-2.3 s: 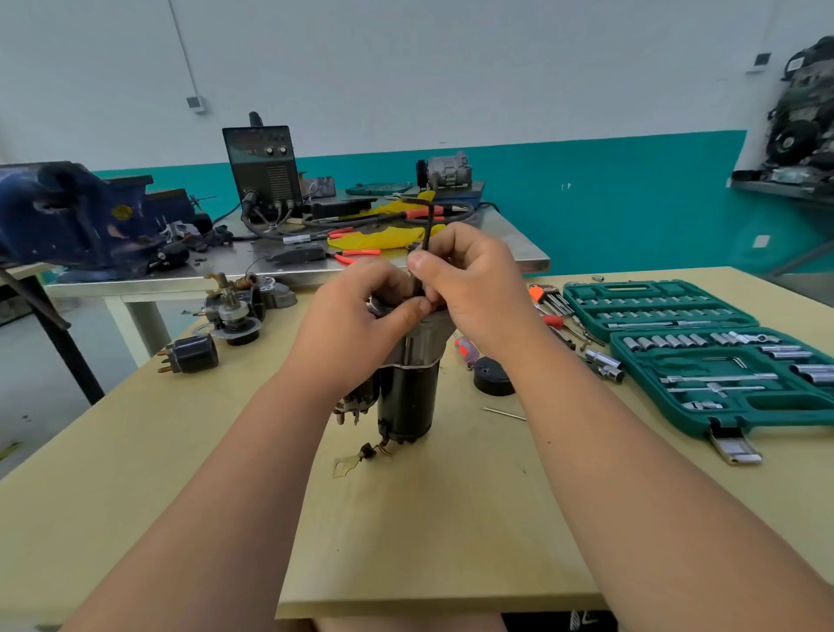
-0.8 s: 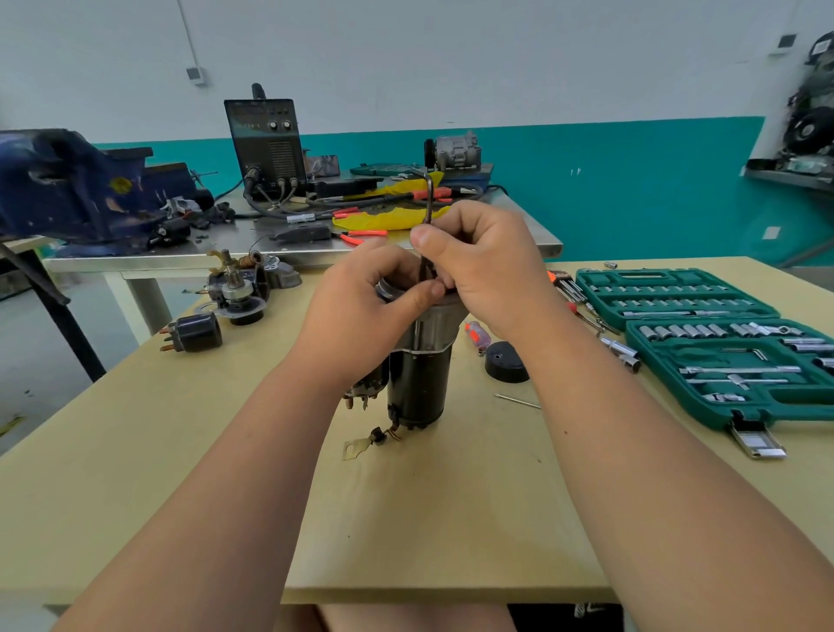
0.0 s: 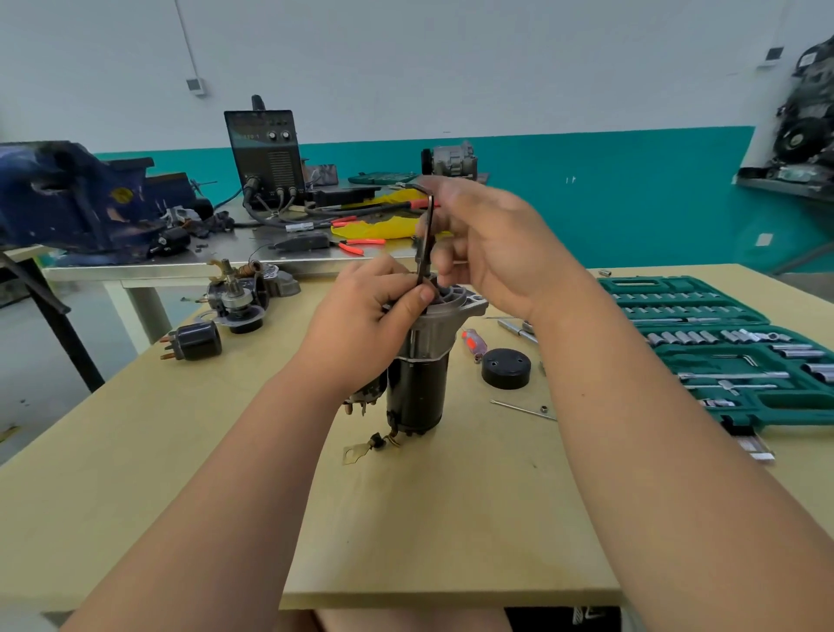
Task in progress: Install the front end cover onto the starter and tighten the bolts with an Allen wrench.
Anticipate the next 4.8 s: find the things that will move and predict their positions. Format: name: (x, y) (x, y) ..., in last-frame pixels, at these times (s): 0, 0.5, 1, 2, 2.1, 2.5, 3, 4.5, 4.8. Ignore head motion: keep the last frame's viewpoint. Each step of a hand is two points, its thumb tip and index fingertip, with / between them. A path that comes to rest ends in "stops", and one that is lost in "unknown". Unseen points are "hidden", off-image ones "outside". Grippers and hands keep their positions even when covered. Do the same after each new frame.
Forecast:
starter motor with silver end cover: (418, 362) (418, 363) (426, 363) (424, 360) (424, 360) (424, 361) (428, 361) (422, 358) (385, 360)
black Allen wrench: (427, 232) (426, 239) (439, 244) (470, 282) (471, 281) (471, 281) hidden hidden (477, 311)
left hand: (424, 285)/(430, 296) (433, 284)/(436, 280) (441, 285)/(450, 285) (410, 292)/(433, 282) (412, 291)/(433, 284) (429, 319)/(437, 285) (460, 330)/(434, 273) (440, 322)/(398, 298) (356, 326)/(327, 331)
right hand: (433, 188)/(405, 188) (429, 195)/(433, 194) (445, 193)/(454, 194) (435, 275)/(421, 282) (433, 275)/(424, 283) (432, 285)/(422, 293) (429, 290)/(424, 305) (386, 258)/(388, 269) (458, 313)/(460, 321)

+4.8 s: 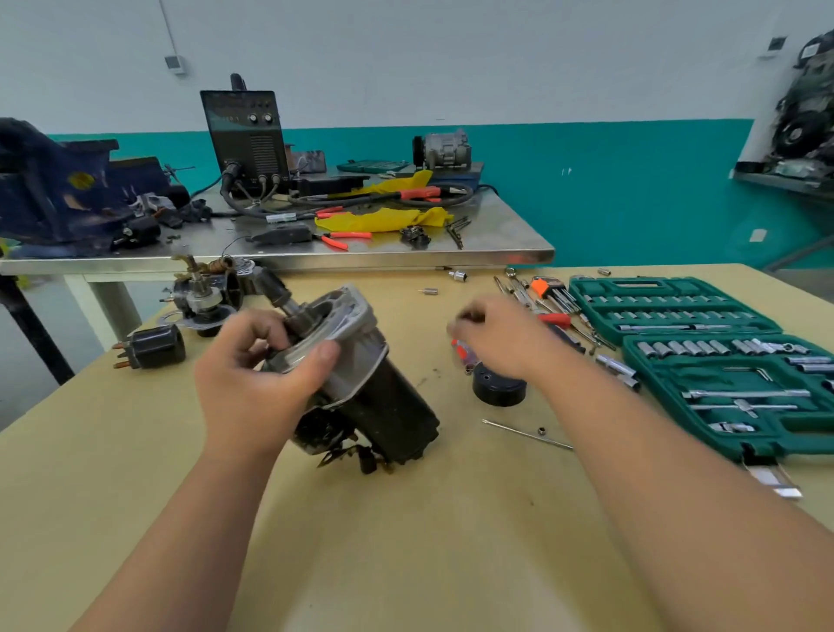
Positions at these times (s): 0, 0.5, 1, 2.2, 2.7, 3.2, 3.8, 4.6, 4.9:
starter motor with silver end cover: (360, 384) (321, 386) (309, 406) (411, 476) (399, 460) (403, 449) (387, 436) (405, 441) (411, 444)
black Allen wrench: (469, 319) (443, 340) (354, 346) (544, 320) (490, 365) (473, 375) (445, 376) (463, 402) (482, 398)
long thin bolt: hidden hidden hidden (467, 388) (451, 416) hidden hidden (424, 427) hidden
left hand: (325, 344)/(290, 350) (253, 321)/(247, 325) (225, 303)/(255, 316) (448, 322)/(458, 338) (404, 297)/(430, 307) (435, 285)/(425, 312) (374, 260)/(405, 291) (412, 429)/(385, 340) (400, 430)/(396, 341)
right hand: (447, 322)/(449, 330) (445, 348)/(450, 352) (343, 350)/(359, 363) (449, 327)/(443, 316) (450, 368)/(448, 368) (448, 383)/(425, 383) (401, 397)/(403, 356) (433, 406)/(418, 362) (435, 392)/(429, 342)

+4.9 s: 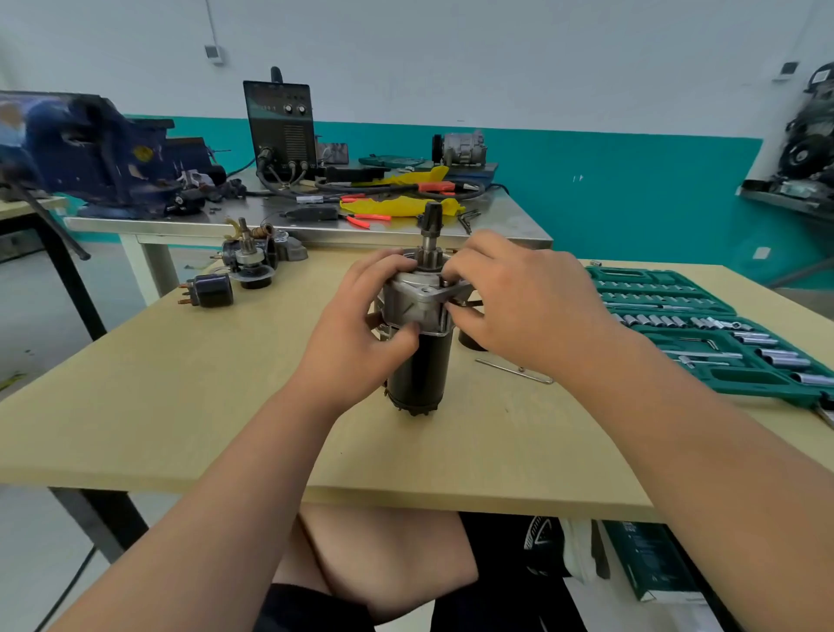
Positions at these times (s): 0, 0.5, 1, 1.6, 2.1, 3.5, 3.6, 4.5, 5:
starter motor with silver end cover: (421, 332) (426, 334) (438, 336) (434, 338) (426, 336) (426, 335) (428, 334) (437, 340) (437, 340)
black Allen wrench: (472, 304) (473, 309) (497, 326) (483, 309) (542, 267) (472, 215) (472, 211) (466, 218) (459, 211)
left hand: (414, 325)/(416, 260) (425, 328)/(422, 265) (462, 336)/(446, 268) (457, 329)/(435, 263) (435, 328)/(420, 266) (401, 308)/(424, 274) (414, 269)/(427, 275) (462, 277)/(452, 273) (460, 270)/(453, 267)
right hand: (440, 296)/(438, 265) (441, 314)/(460, 281) (458, 321)/(474, 301) (458, 310)/(458, 291) (477, 240)/(477, 252) (455, 228)/(446, 229) (444, 229)/(458, 235) (431, 219)/(461, 246) (428, 216)/(464, 240)

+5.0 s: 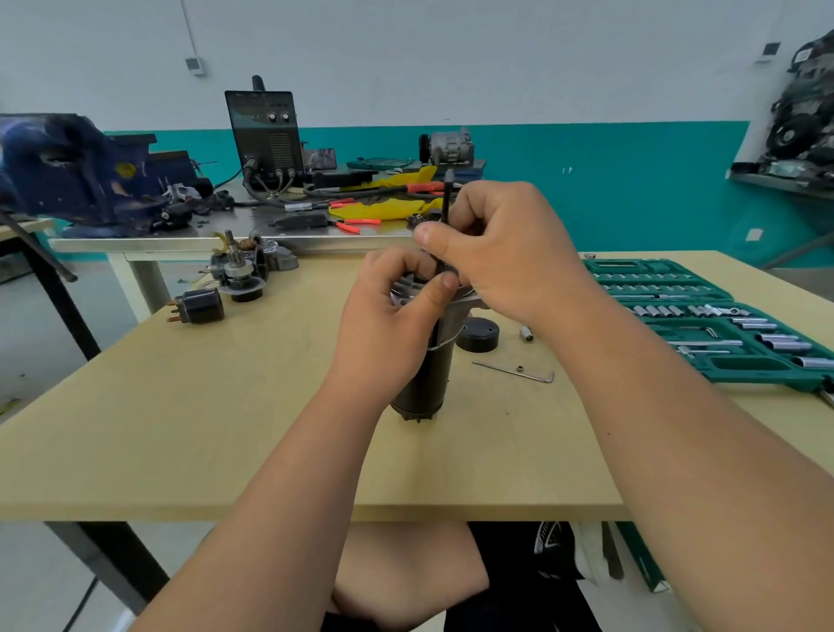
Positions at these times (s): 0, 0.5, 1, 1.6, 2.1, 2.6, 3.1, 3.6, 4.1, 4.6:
starter motor with silver end cover: (430, 348) (450, 349) (454, 343) (419, 338) (413, 343) (413, 351) (411, 352) (420, 351) stops
black Allen wrench: (444, 215) (479, 212) (487, 205) (441, 244) (453, 261) hidden hidden hidden hidden hidden
left hand: (450, 275)/(442, 272) (478, 277)/(466, 271) (475, 273)/(466, 278) (424, 300)/(430, 272) (438, 314)/(417, 276) (436, 324)/(404, 285) (440, 320)/(404, 280) (452, 318)/(415, 288) (446, 325)/(412, 291) (445, 322)/(410, 291)
right hand: (412, 221)/(451, 244) (448, 217)/(451, 234) (465, 213)/(478, 251) (445, 226)/(421, 244) (416, 266)/(412, 286) (399, 278)/(393, 290) (401, 283)/(416, 300) (406, 269)/(432, 283) (401, 284)/(422, 297) (408, 279)/(437, 286)

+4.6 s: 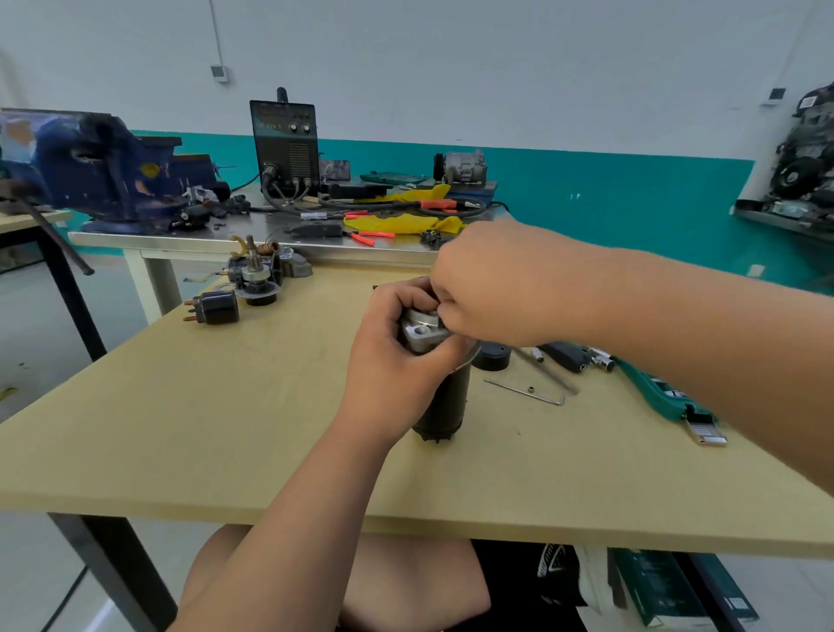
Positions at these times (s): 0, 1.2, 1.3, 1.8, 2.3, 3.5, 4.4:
starter motor with silver end cover: (446, 373) (457, 372) (459, 370) (463, 367) (463, 366) (465, 373) (463, 377)
black Allen wrench: hidden (462, 260) (464, 248) (473, 238) (485, 244) (468, 244) (476, 249)
left hand: (472, 340)/(440, 308) (479, 318)/(451, 313) (469, 306)/(461, 311) (486, 292)/(469, 295) (473, 292)/(477, 293) (480, 296)/(483, 297) (478, 292)/(485, 305)
right hand: (437, 296)/(468, 305) (453, 194)/(449, 216) (453, 194)/(439, 225) (452, 225)/(459, 240) (494, 195)/(468, 176) (475, 194)/(464, 200) (458, 228)/(463, 242)

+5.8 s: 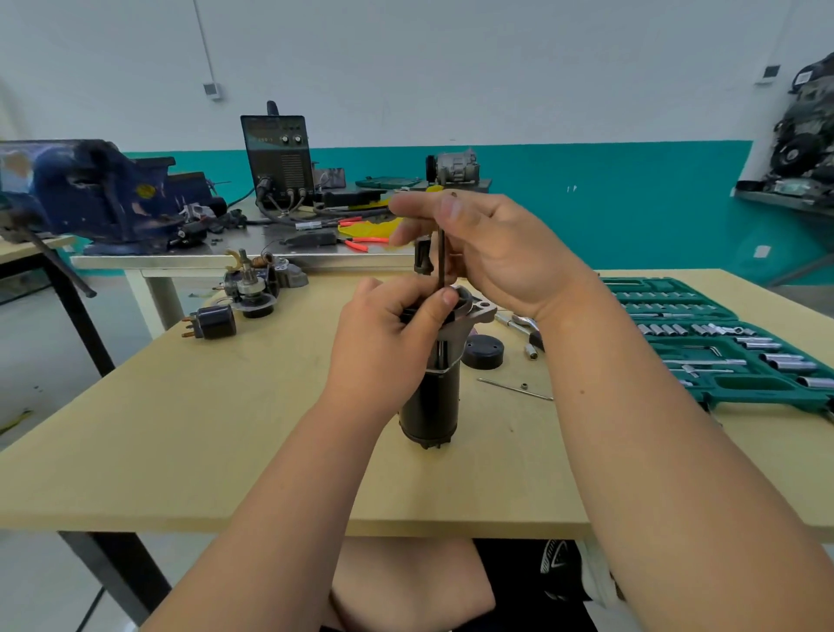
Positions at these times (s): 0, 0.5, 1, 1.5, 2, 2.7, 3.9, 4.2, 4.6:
starter motor with silver end cover: (437, 371) (439, 374) (436, 372) (435, 378) (440, 387) (432, 373) (441, 363) (447, 359) (451, 359)
black Allen wrench: (440, 248) (436, 246) (430, 245) (432, 208) (429, 209) (509, 255) (470, 247) (477, 247) (477, 245)
left hand: (448, 287)/(461, 297) (439, 284)/(458, 290) (433, 284)/(445, 306) (418, 305)/(428, 326) (418, 309)/(424, 330) (395, 283)/(417, 301) (409, 254)/(414, 292) (414, 247)/(423, 285) (421, 246)/(427, 283)
right hand: (434, 192)/(390, 195) (428, 199)/(418, 186) (422, 190)/(389, 183) (406, 193)/(382, 190) (409, 192)/(400, 195) (518, 141)/(478, 160) (462, 173)/(456, 207) (467, 178)/(463, 209) (501, 170)/(441, 204)

